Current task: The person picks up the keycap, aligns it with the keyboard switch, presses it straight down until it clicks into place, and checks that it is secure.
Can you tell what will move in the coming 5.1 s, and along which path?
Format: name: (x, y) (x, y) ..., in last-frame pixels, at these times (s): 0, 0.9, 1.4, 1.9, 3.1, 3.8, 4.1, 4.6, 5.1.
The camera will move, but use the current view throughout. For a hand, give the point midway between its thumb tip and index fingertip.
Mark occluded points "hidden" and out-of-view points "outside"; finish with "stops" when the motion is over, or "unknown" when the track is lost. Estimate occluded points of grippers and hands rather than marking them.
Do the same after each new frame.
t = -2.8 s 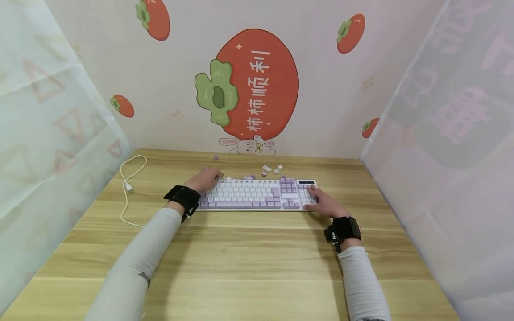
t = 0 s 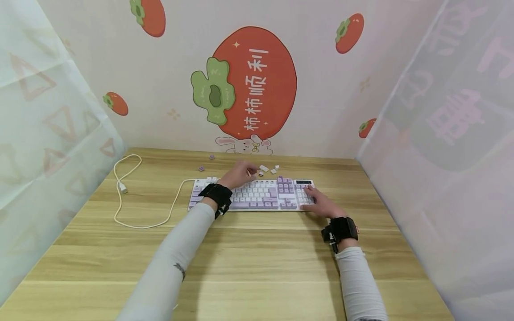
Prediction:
purple keycap: (250, 172) (241, 173) (237, 179) (236, 180) (235, 181) (233, 181) (233, 181) hidden hidden
left hand: (254, 174) (242, 176) (234, 179) (233, 180) (230, 183) (229, 174) (233, 176) stops

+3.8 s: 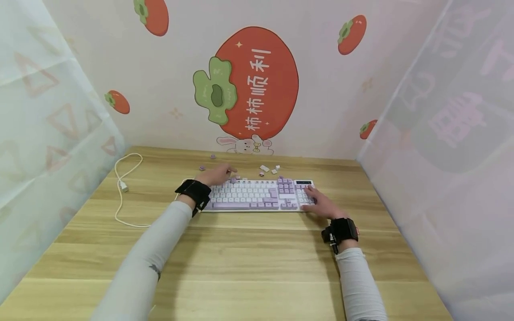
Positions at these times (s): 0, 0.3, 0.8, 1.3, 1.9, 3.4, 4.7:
purple keycap: hidden hidden hidden hidden (248, 177) (245, 163) (243, 171)
left hand: (230, 174) (234, 175) (235, 177) (237, 175) (243, 176) (245, 164) (243, 172)

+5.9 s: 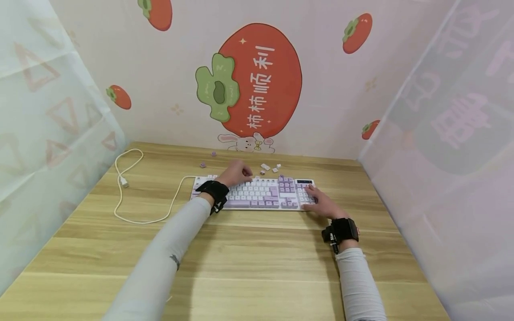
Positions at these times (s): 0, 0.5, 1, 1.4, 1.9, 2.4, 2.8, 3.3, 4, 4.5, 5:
left hand: (249, 178) (251, 179) (249, 179) (249, 177) (249, 178) (249, 179) (247, 181) (240, 172) (201, 166) (196, 168) (206, 161)

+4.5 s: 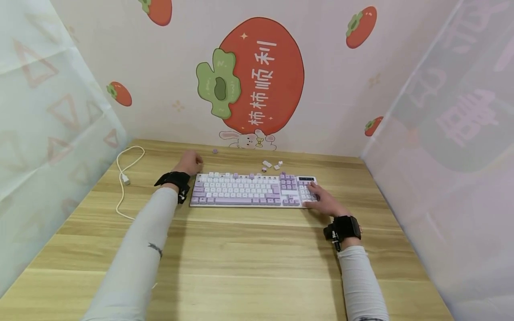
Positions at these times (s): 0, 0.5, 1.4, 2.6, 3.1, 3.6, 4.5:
purple keycap: hidden (208, 157) (200, 168) (200, 175) stops
left hand: (197, 165) (207, 159) (196, 168) (195, 175) (194, 177) (200, 159) (213, 156)

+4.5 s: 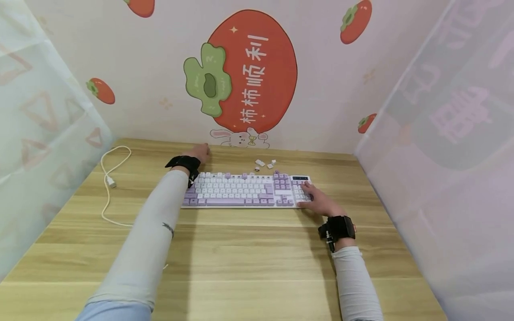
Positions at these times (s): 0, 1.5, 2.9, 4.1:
purple keycap: hidden (210, 136) (190, 179) hidden
left hand: (203, 156) (209, 135) (185, 178) (184, 187)

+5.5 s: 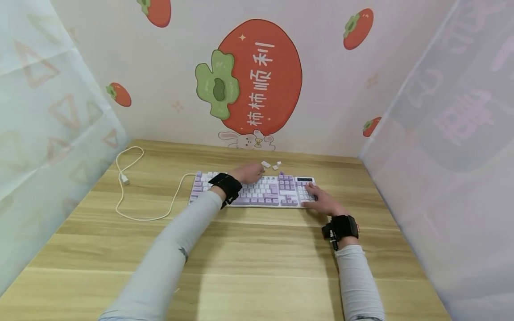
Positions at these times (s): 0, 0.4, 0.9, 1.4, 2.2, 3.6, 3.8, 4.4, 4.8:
white keycap: hidden hidden (265, 166) (265, 166) (261, 166) (229, 171) (223, 171) stops
left hand: (258, 177) (256, 177) (257, 177) (262, 172) (259, 166) (225, 171) (220, 171) stops

